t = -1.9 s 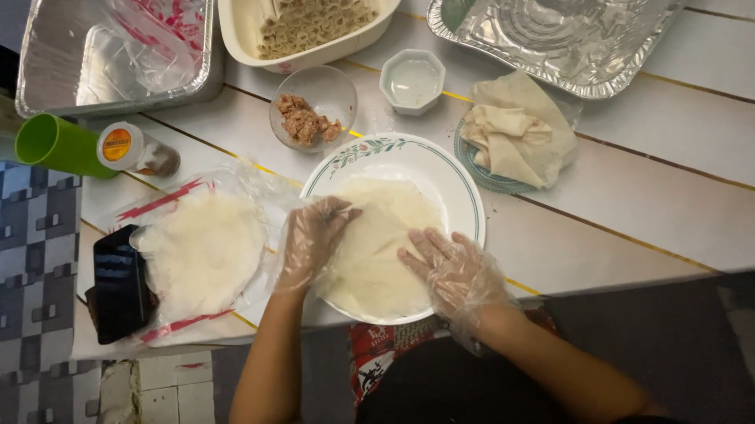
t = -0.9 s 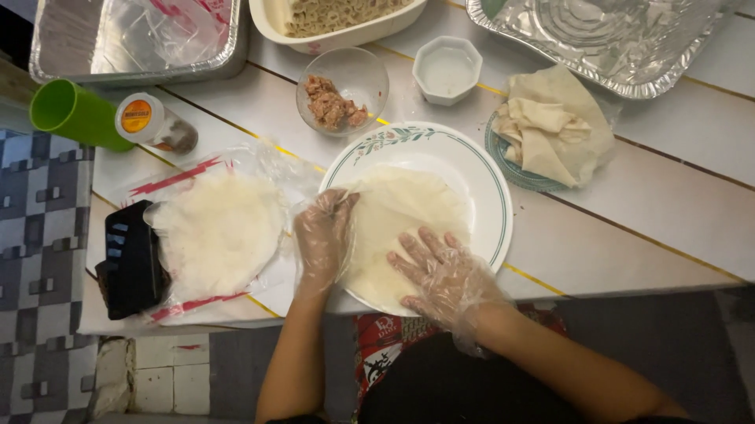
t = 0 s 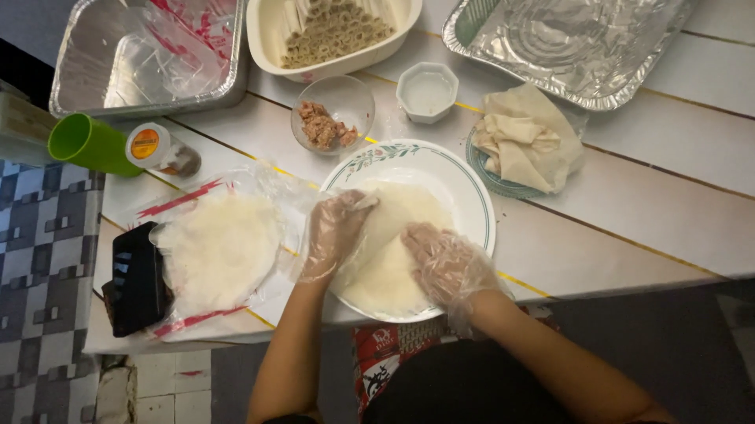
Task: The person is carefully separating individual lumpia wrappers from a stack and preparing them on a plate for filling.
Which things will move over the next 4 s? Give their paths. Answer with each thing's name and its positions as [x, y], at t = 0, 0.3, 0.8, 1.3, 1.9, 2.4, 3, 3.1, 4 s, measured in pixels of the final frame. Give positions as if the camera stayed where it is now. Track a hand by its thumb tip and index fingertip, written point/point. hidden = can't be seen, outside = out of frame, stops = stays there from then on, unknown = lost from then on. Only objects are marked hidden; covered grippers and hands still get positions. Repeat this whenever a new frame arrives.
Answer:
thin lumpia wrapper: [377, 224] [375, 221] [371, 223] [360, 225] [354, 228] [345, 226] [346, 225] [349, 224] [345, 217]
left hand: [375, 206]/[370, 197] [362, 202]/[360, 195] [355, 200]/[353, 194] [333, 201]/[333, 194] [335, 201]/[331, 210] [318, 195]/[315, 204] [317, 193]/[313, 204] [322, 205]/[317, 215] [323, 194]/[320, 197]
right hand: [416, 276]/[403, 237] [416, 280]/[410, 234] [416, 276]/[409, 223] [420, 278]/[409, 229] [392, 289]/[372, 256] [391, 290]/[373, 257] [394, 289]/[370, 254] [393, 288]/[366, 259] [393, 282]/[367, 275]

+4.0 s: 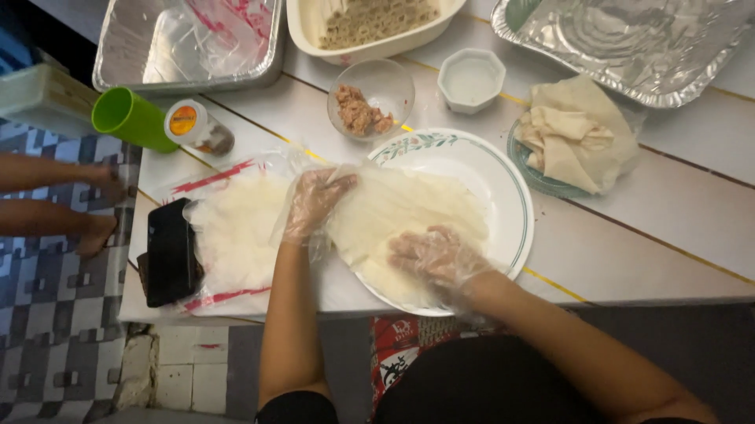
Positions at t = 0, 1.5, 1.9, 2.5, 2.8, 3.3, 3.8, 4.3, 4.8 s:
thin lumpia wrapper: [375, 203] [377, 193] [374, 192] [382, 192] [379, 189] [375, 190] [375, 193] [381, 193] [372, 185]
left hand: [355, 179]/[352, 181] [354, 171]/[353, 177] [354, 168]/[346, 178] [366, 168]/[365, 169] [362, 168]/[361, 167] [356, 169]/[361, 172] [360, 170]/[360, 169] [366, 172]/[368, 171] [357, 162]/[359, 161]
right hand: [421, 271]/[394, 263] [459, 179]/[438, 175] [510, 69]/[465, 67] [386, 273]/[368, 258] [405, 259]/[392, 234] [500, 142]/[482, 89] [473, 192]/[455, 171] [405, 239]/[395, 221] [401, 280]/[382, 241]

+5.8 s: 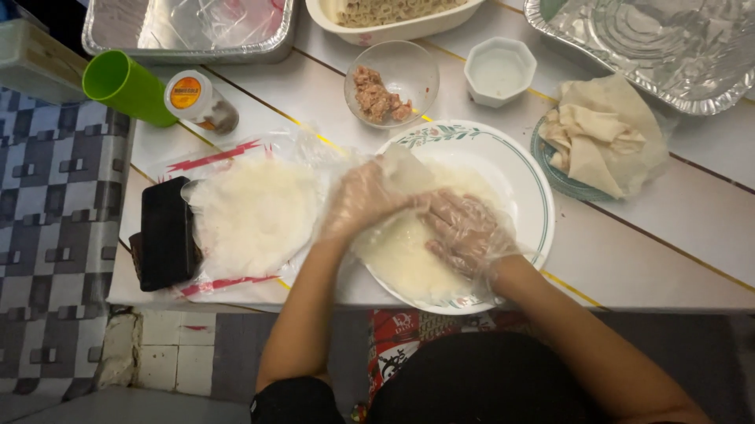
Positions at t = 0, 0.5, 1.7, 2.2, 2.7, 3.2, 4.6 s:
thin lumpia wrapper: [403, 177] [413, 184] [408, 181] [408, 181] [408, 178] [399, 169] [386, 166]
left hand: [419, 194]/[386, 169] [417, 183]/[412, 174] [410, 191]/[397, 183] [399, 188]/[398, 176] [396, 185]/[396, 176] [388, 169]/[387, 162] [369, 163]/[369, 159]
right hand: [429, 248]/[420, 211] [431, 250]/[419, 218] [425, 256]/[405, 231] [426, 260]/[399, 233] [416, 259]/[394, 230] [401, 274]/[388, 234] [406, 266]/[386, 231]

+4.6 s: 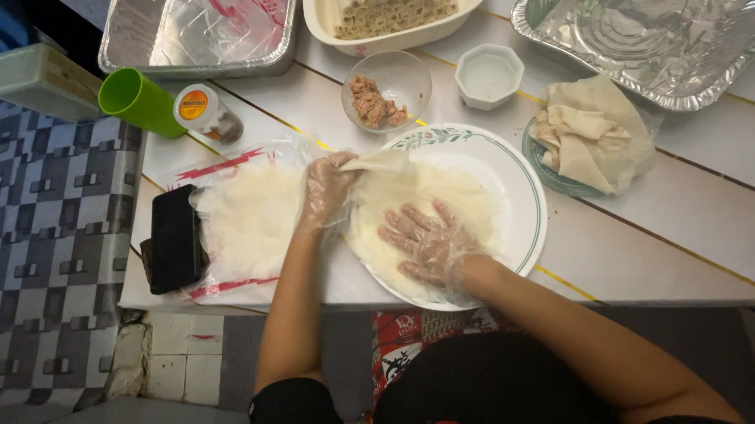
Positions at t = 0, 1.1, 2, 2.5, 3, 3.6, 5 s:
thin lumpia wrapper: [382, 171] [374, 121] [476, 194] [475, 226] [458, 288] [511, 259] [286, 308]
left hand: [365, 168]/[366, 165] [355, 102]/[363, 92] [470, 231]/[477, 214] [442, 211]/[440, 198] [491, 268]/[481, 258] [465, 237]/[462, 227] [265, 294]/[272, 301]
right hand: [403, 267]/[383, 233] [403, 267]/[385, 234] [469, 196]/[494, 167] [506, 228]/[532, 167] [484, 282]/[494, 188] [570, 185]/[556, 183] [427, 212]/[427, 174]

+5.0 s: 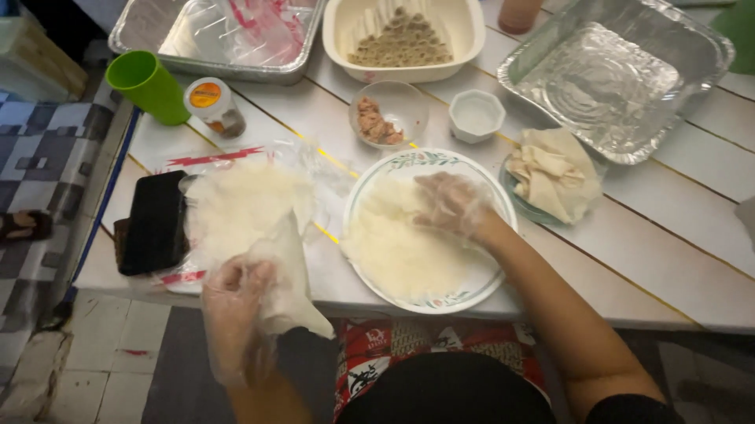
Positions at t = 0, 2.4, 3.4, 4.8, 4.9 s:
thin lumpia wrapper: [287, 277] [416, 259] [447, 245] [408, 372] [397, 379]
stack of lumpia wrappers: [410, 245] [410, 245] [410, 245] [387, 218] [346, 201]
left hand: [270, 260]/[274, 269] [412, 250]/[418, 242] [422, 242]/[420, 238] [399, 377]/[404, 372] [389, 386]/[399, 380]
right hand: [418, 214]/[419, 184] [516, 201]/[513, 146] [477, 227]/[475, 200] [391, 195]/[386, 180] [347, 174]/[340, 146]

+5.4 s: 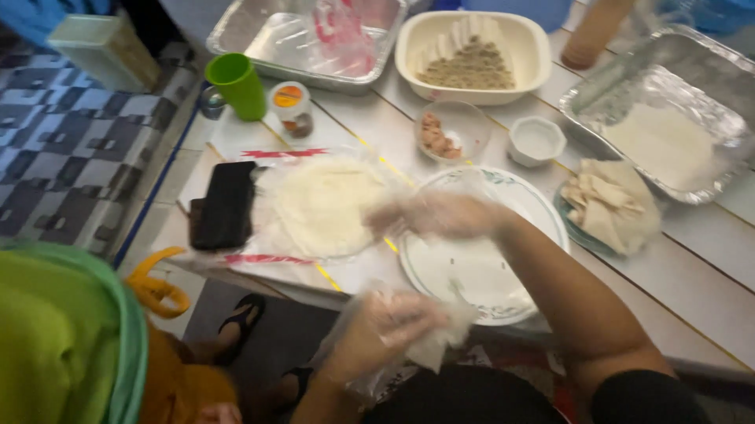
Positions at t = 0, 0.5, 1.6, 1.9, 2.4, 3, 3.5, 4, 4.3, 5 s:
thin lumpia wrapper: [439, 336] [504, 265] [477, 226] [477, 222] [471, 226] stops
pinch of meat filling: hidden hidden hidden hidden hidden hidden hidden [453, 144] [452, 147] [501, 221]
left hand: [439, 322]/[447, 321] [477, 254]/[470, 248] [465, 260]/[452, 260] [462, 245]/[457, 246] [379, 170]/[378, 148] [381, 167]/[384, 156] [381, 165]/[384, 157] [381, 165]/[383, 158] [379, 165]/[382, 160] [467, 276]/[467, 266]
right hand: [405, 231]/[371, 207] [525, 221]/[520, 239] [514, 249]/[508, 249] [508, 261]/[500, 254] [451, 143]/[452, 142] [452, 136]/[452, 131] [455, 152]/[453, 148] [449, 141]/[450, 129] [455, 150]/[452, 146] [502, 222]/[493, 208]

